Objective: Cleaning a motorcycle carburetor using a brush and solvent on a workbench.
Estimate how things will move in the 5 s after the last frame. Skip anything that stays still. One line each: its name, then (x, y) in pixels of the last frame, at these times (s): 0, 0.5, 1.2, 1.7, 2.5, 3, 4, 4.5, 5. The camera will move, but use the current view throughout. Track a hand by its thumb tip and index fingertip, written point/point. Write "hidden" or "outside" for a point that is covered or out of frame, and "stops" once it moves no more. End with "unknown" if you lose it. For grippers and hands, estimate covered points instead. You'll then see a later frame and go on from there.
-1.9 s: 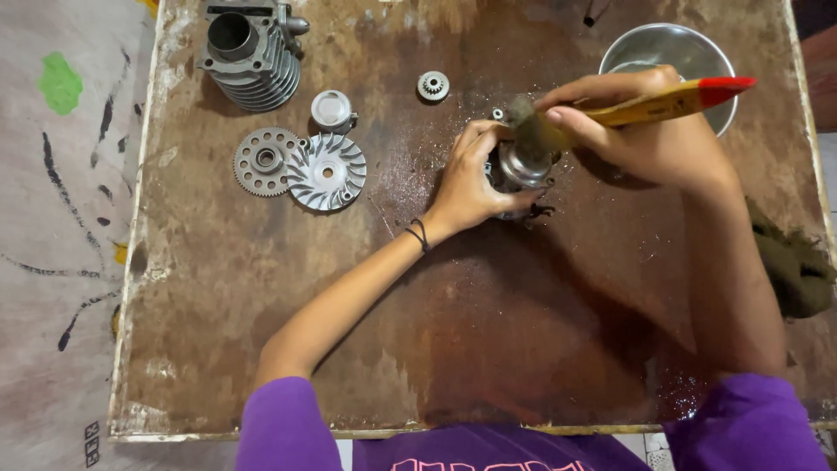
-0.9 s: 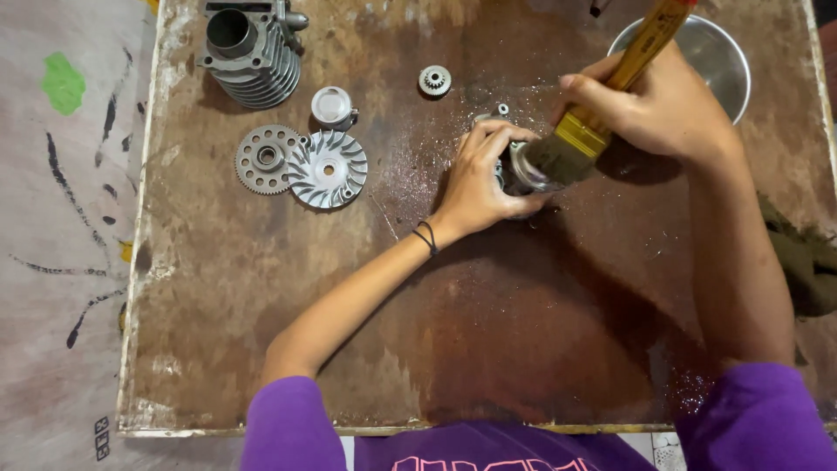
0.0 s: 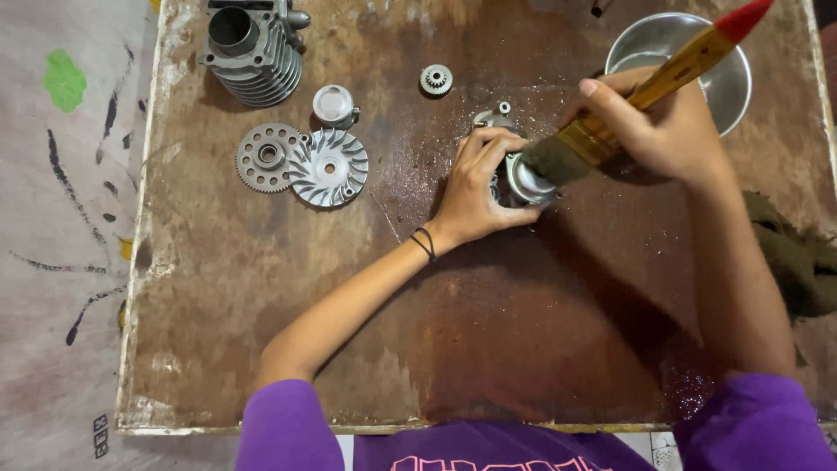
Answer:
metal carburetor: (521, 170) (514, 177) (507, 185) (497, 196) (488, 201) (495, 199) (518, 204) (540, 202) (525, 197)
yellow paintbrush with red tip: (641, 98) (630, 146) (616, 206) (679, 186) (592, 221) (547, 280) (581, 267) (603, 277) (669, 238)
left hand: (539, 209)/(526, 148) (536, 224)/(528, 163) (528, 239)/(520, 180) (507, 257)/(509, 216) (481, 266)/(451, 202) (510, 273)/(469, 189) (533, 180)/(531, 140) (562, 154)/(519, 162) (562, 121)/(542, 118)
right hand: (588, 91)/(580, 107) (568, 132)/(554, 151) (558, 180)/(558, 190) (593, 160)/(587, 145) (537, 212)/(530, 201) (498, 272)/(500, 245) (540, 234)/(539, 235) (556, 257)/(560, 253) (613, 217)/(602, 244)

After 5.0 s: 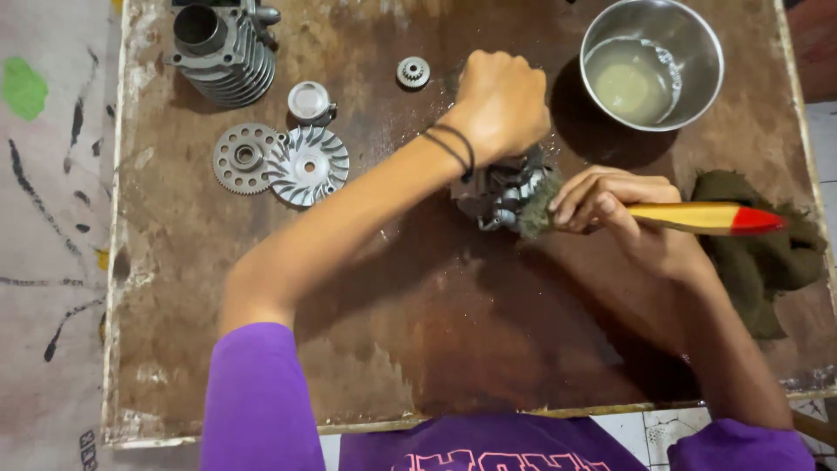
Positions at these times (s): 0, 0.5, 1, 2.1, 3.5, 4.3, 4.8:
metal carburetor: (507, 183) (518, 156) (533, 148) (522, 134) (515, 127) stops
yellow paintbrush with red tip: (647, 215) (661, 156) (640, 195) (566, 226) (563, 205) (556, 243) (565, 246)
left hand: (540, 105)/(520, 103) (566, 82)/(549, 67) (598, 65)/(577, 79) (557, 50)/(533, 64) (548, 52)/(521, 66) (526, 47)/(502, 73) (522, 47)/(499, 72)
right hand: (593, 196)/(584, 224) (614, 129)/(590, 161) (575, 162)/(572, 164) (510, 211)/(514, 203) (511, 184)/(522, 180) (498, 237)/(510, 221) (508, 225)/(517, 221)

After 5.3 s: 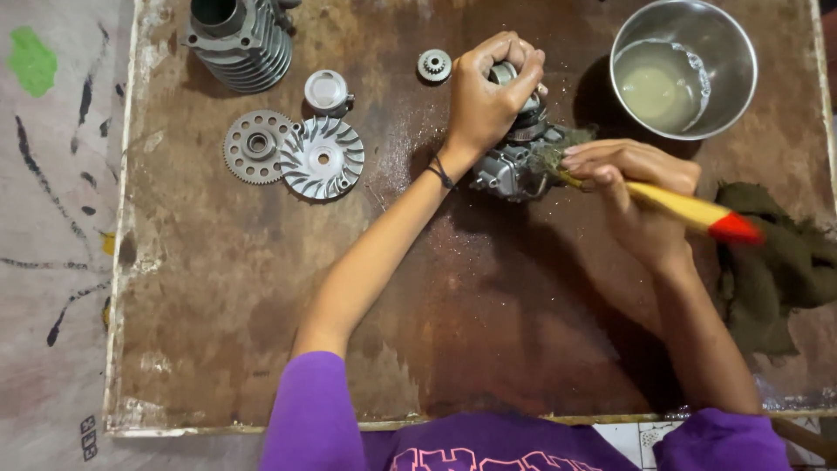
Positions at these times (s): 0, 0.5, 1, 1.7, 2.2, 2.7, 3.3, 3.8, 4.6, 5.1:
metal carburetor: (521, 144) (519, 145) (510, 143) (506, 146) (503, 147) (502, 155) stops
yellow paintbrush with red tip: (643, 192) (655, 179) (670, 177) (686, 178) (660, 182) (663, 168) (642, 186) (628, 203) (659, 150) (643, 160)
left hand: (539, 58)/(514, 84) (536, 59)/(510, 84) (509, 61)/(492, 88) (508, 64)/(490, 92) (506, 68)/(486, 96) (516, 77)/(494, 103) (530, 85)/(505, 109) (534, 85)/(507, 108) (526, 81)/(499, 107) (518, 80)/(497, 106)
right hand: (592, 153)/(581, 168) (600, 142)/(602, 151) (625, 134)/(616, 139) (644, 136)/(615, 145) (612, 148)/(582, 157) (623, 140)/(588, 157) (591, 156)/(566, 174) (571, 179)/(558, 189) (613, 115)/(591, 135) (585, 129)/(570, 144)

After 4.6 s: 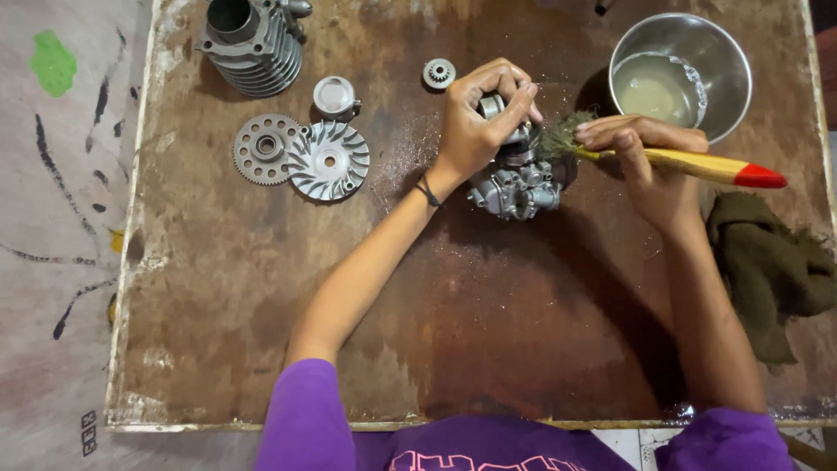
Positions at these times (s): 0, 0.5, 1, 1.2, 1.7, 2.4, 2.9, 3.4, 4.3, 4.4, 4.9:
metal carburetor: (515, 165) (510, 166) (511, 166) (505, 163) (503, 166) (504, 157) (505, 149) (490, 148) stops
yellow paintbrush with red tip: (662, 158) (646, 168) (636, 155) (628, 189) (640, 200) (689, 174) (646, 169) (614, 187) (573, 264) (573, 263) (596, 257)
left hand: (532, 90)/(505, 114) (523, 89)/(503, 114) (519, 89)/(500, 115) (514, 84)/(493, 113) (515, 89)/(494, 118) (503, 77)/(478, 104) (512, 76)/(508, 74) (474, 72)/(489, 70) (463, 82)/(475, 69) (460, 78)/(471, 68) (452, 67)/(469, 68)
right hand: (616, 124)/(595, 143) (589, 137)/(574, 152) (591, 126)/(584, 140) (573, 159)/(570, 163) (578, 178)/(569, 183) (650, 133)/(614, 152) (610, 137)/(586, 192) (578, 159)/(562, 146) (554, 249)/(545, 232) (556, 245)/(546, 228) (567, 236)/(560, 223)

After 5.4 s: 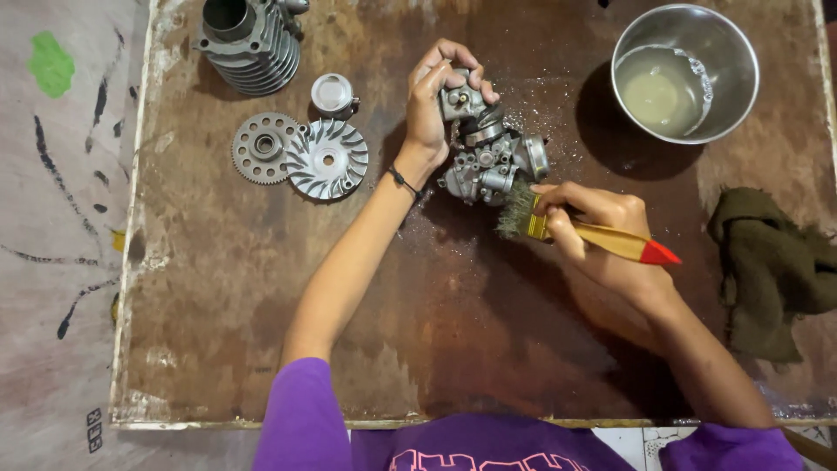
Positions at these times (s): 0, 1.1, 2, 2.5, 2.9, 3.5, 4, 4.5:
yellow paintbrush with red tip: (588, 233) (592, 210) (635, 205) (613, 211) (620, 208) (604, 231) (610, 223) (590, 236)
right hand: (554, 211)/(545, 201) (555, 192)/(544, 185) (594, 182)/(571, 194) (570, 187)/(553, 190) (576, 183)/(560, 184) (572, 199)/(560, 190) (575, 194)/(561, 187) (558, 216)/(547, 210)

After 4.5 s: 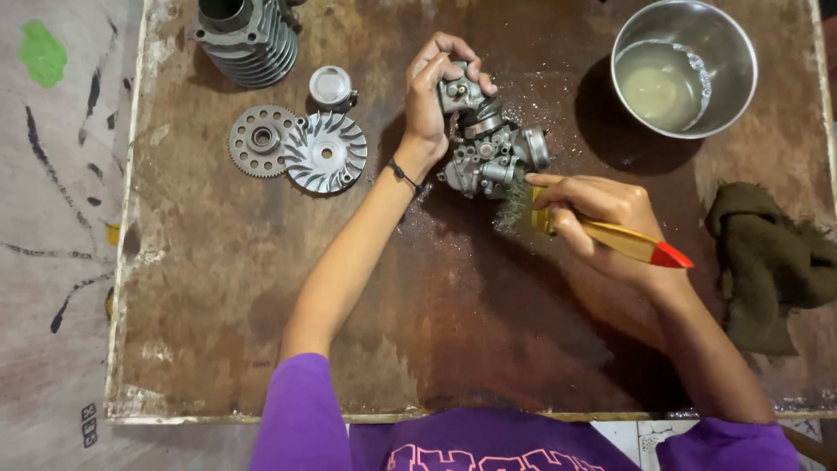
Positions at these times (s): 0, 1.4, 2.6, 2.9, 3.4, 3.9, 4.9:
metal carburetor: (487, 139) (479, 125) (482, 123) (486, 113) (496, 114) (489, 104) (483, 94)
yellow paintbrush with red tip: (591, 230) (571, 227) (542, 235) (561, 239) (550, 236) (604, 196) (621, 148)
left hand: (453, 63)/(466, 57) (430, 70)/(439, 69) (439, 57)/(447, 68) (442, 51)/(447, 69) (475, 62)/(445, 77) (453, 61)/(433, 78) (451, 60)/(431, 70)
right hand: (559, 210)/(548, 204) (542, 214)/(528, 199) (519, 221)/(516, 206) (529, 214)/(532, 205) (527, 223)/(528, 207) (578, 164)/(568, 155) (565, 132)/(554, 109)

